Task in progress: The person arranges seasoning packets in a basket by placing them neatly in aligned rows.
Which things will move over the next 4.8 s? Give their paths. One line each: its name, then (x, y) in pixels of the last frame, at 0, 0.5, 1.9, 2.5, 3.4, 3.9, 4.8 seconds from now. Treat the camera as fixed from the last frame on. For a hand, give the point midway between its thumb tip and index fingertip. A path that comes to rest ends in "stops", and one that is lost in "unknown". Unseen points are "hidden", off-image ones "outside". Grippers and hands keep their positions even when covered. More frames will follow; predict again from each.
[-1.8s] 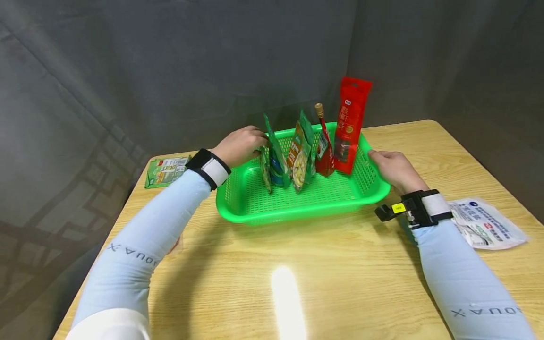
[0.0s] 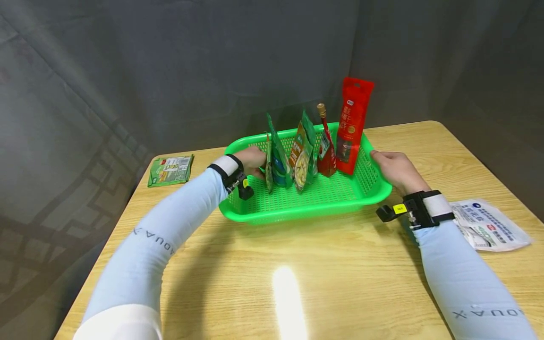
left hand: (273, 169) (270, 167) (260, 170) (274, 175) (269, 178) (264, 172) (275, 166)

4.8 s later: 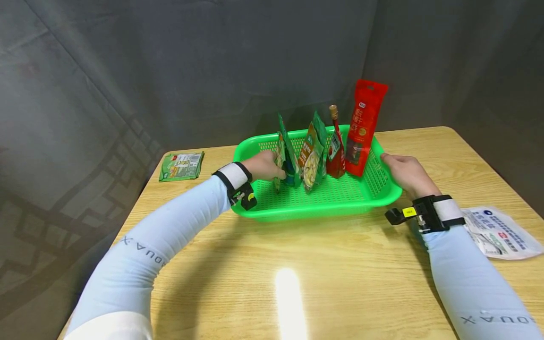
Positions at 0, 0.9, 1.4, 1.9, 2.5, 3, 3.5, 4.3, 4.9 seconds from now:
left hand: (285, 165) (278, 178) (285, 167) (285, 171) (268, 177) (276, 176) (279, 180) (273, 170) (277, 173)

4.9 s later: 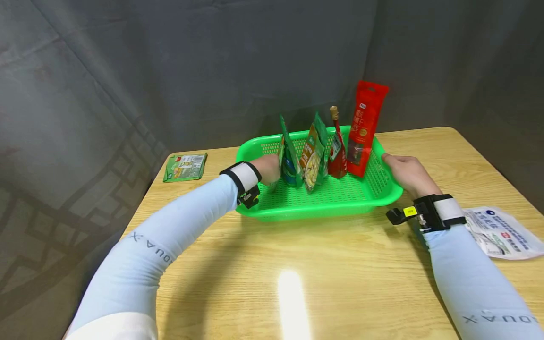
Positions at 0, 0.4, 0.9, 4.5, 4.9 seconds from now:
small green seasoning packet: (280, 158) (280, 160) (273, 163) (252, 169) (252, 169)
left hand: (278, 174) (280, 180) (275, 179) (167, 178) (168, 177)

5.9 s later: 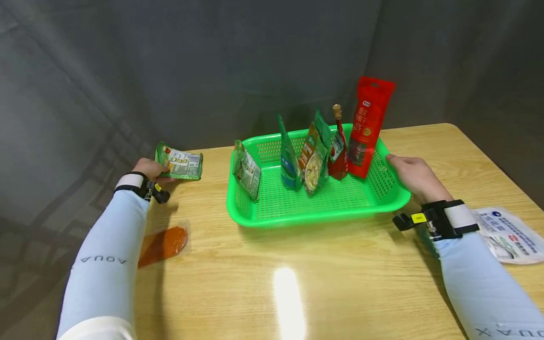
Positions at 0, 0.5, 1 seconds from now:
small green seasoning packet: (179, 163) (172, 138) hidden
left hand: (168, 168) (162, 135) unknown

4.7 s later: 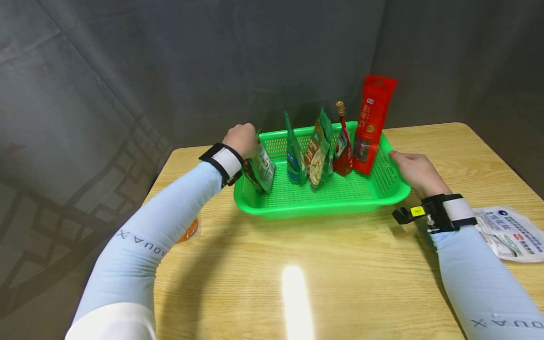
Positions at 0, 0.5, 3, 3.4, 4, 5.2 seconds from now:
clear packet of orange sauce: (189, 230) (189, 230) (176, 228) (182, 219) (177, 198) (185, 127)
left hand: (258, 147) (256, 147) (164, 221) (168, 214) (162, 189) (175, 120)

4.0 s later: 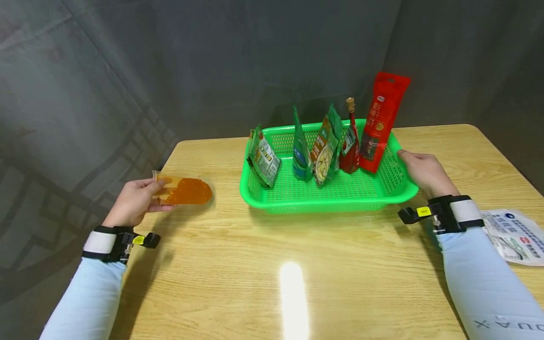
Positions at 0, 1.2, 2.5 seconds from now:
clear packet of orange sauce: (183, 191) (197, 118) (270, 131)
left hand: (167, 182) (184, 111) (268, 117)

